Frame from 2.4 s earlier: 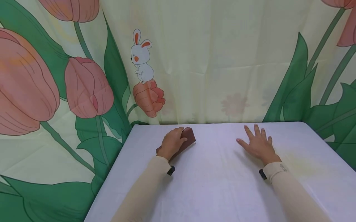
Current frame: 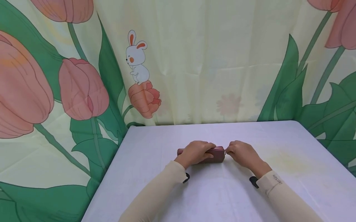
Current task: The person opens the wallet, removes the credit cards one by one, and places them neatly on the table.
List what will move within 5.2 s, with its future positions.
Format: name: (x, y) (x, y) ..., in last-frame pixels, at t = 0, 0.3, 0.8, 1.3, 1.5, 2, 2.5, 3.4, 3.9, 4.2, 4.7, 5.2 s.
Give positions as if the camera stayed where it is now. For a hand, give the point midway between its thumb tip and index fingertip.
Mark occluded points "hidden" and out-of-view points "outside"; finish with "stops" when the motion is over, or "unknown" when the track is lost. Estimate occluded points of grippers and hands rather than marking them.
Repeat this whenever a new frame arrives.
left hand: (216, 153) (217, 153) (216, 152) (216, 151) (215, 150) (213, 147) (202, 146) (181, 147) (176, 153) (178, 152) stops
right hand: (229, 154) (229, 149) (223, 146) (216, 147) (216, 146) (216, 143) (214, 149) (213, 150) (212, 148) (213, 149) (208, 150) (184, 154)

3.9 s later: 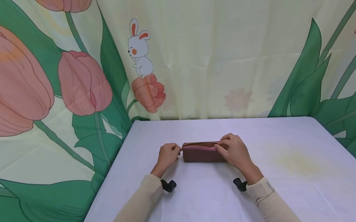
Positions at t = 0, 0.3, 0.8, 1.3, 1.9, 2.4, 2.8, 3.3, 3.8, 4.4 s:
left hand: (181, 151) (183, 149) (183, 147) (183, 147) (183, 146) (182, 151) (183, 155) (187, 142) (194, 144) (197, 148)
right hand: (219, 147) (219, 147) (214, 148) (189, 153) (190, 153) (189, 153) (190, 152) (208, 147) stops

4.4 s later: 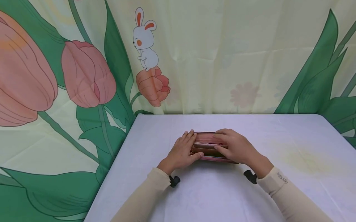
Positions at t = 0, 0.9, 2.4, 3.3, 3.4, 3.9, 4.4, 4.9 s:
red card with black stripe: hidden hidden (210, 150) (251, 125) (254, 127) (259, 133) stops
right hand: (217, 143) (216, 161) (216, 151) (259, 122) (262, 124) (269, 131) stops

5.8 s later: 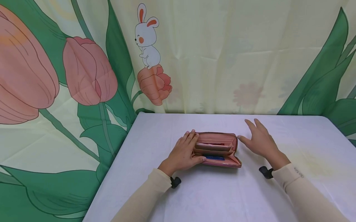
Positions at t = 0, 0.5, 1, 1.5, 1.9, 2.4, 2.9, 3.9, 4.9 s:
blue card: (214, 158) (214, 158) (214, 158) (214, 158) (209, 158) (209, 156) (210, 153) (253, 124) (283, 132)
right hand: (246, 129) (227, 133) (215, 143) (217, 158) (218, 160) (217, 158) (220, 154) (263, 124) (295, 133)

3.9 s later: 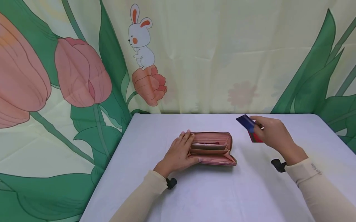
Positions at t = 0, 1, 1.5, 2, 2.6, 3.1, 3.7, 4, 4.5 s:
blue card: (247, 123) (276, 131) (274, 132) (272, 134) stops
right hand: (257, 123) (288, 131) unknown

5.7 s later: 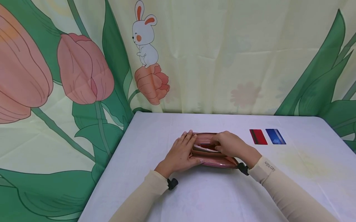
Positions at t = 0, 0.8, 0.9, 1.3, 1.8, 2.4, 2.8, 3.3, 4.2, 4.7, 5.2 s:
red VIP card: (207, 146) (207, 146) (207, 146) (209, 144) (217, 135) (245, 131) (262, 140) (268, 152) (269, 159) stops
right hand: (216, 148) (213, 148) (213, 148) (216, 141) (226, 133) (256, 129) (272, 139) (279, 152) (280, 159) (263, 145) (235, 138)

